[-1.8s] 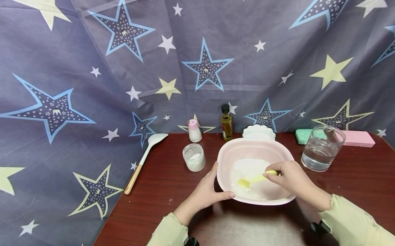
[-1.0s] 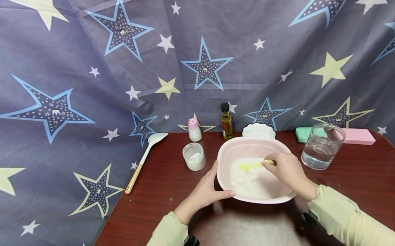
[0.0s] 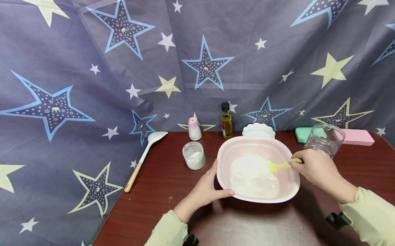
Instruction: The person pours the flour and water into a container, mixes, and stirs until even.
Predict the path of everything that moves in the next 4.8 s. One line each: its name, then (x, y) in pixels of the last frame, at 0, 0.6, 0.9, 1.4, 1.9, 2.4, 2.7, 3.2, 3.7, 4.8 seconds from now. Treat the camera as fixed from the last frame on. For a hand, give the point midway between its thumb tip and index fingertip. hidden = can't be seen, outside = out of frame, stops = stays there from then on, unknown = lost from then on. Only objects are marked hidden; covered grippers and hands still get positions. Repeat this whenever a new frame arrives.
yellow plastic spoon: (285, 165) (280, 181) (269, 179) (270, 171) (279, 168) (286, 178) (279, 182) (264, 182) (255, 175) (280, 166)
right hand: (286, 162) (281, 176) (271, 175) (272, 169) (280, 166) (287, 173) (279, 178) (266, 178) (258, 172) (281, 164)

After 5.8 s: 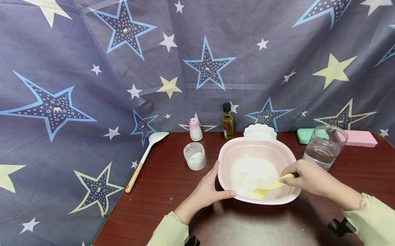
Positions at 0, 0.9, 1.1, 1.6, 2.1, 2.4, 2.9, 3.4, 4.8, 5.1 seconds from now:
yellow plastic spoon: (275, 185) (259, 174) (262, 171) (274, 171) (286, 175) (290, 180) (284, 186) (266, 184) (267, 164) (275, 163)
right hand: (275, 181) (262, 172) (266, 171) (276, 170) (287, 173) (290, 176) (283, 182) (267, 181) (270, 165) (278, 164)

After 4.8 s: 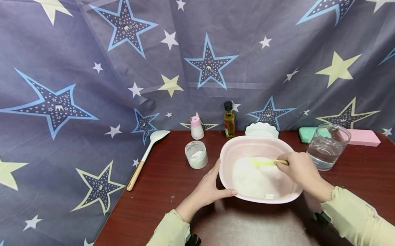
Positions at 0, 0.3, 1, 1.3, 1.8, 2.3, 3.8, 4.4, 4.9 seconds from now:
yellow plastic spoon: (269, 163) (277, 163) (291, 172) (291, 178) (278, 183) (263, 180) (273, 163) (288, 170) (289, 181)
right hand: (272, 164) (280, 163) (292, 169) (291, 175) (279, 181) (266, 178) (274, 163) (288, 168) (290, 177)

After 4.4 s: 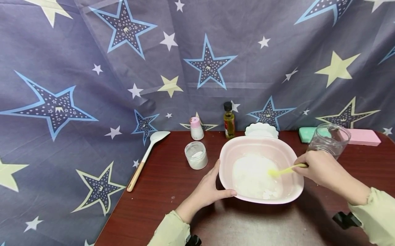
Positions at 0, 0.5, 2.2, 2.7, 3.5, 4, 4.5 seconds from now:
yellow plastic spoon: (288, 170) (289, 181) (255, 176) (256, 167) (276, 162) (285, 165) (290, 174)
right hand: (288, 168) (290, 177) (258, 175) (259, 168) (278, 162) (286, 165) (291, 172)

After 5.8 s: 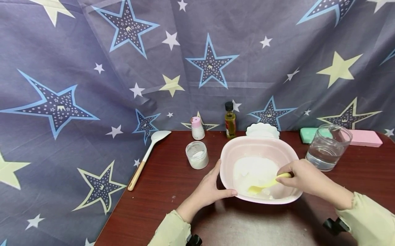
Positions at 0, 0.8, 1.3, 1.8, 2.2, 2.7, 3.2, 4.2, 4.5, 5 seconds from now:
yellow plastic spoon: (270, 183) (260, 173) (260, 168) (268, 167) (274, 166) (282, 164) (288, 167) (287, 183) (280, 184) (265, 182)
right hand: (272, 180) (264, 173) (264, 168) (270, 167) (276, 167) (283, 164) (289, 166) (288, 179) (280, 181) (267, 179)

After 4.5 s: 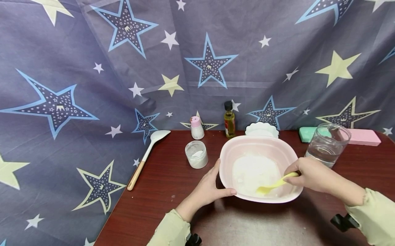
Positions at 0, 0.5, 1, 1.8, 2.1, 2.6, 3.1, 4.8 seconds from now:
yellow plastic spoon: (278, 183) (264, 181) (256, 177) (256, 166) (259, 165) (270, 162) (280, 161) (287, 181)
right hand: (279, 181) (266, 178) (260, 175) (259, 166) (262, 165) (272, 162) (281, 161) (288, 179)

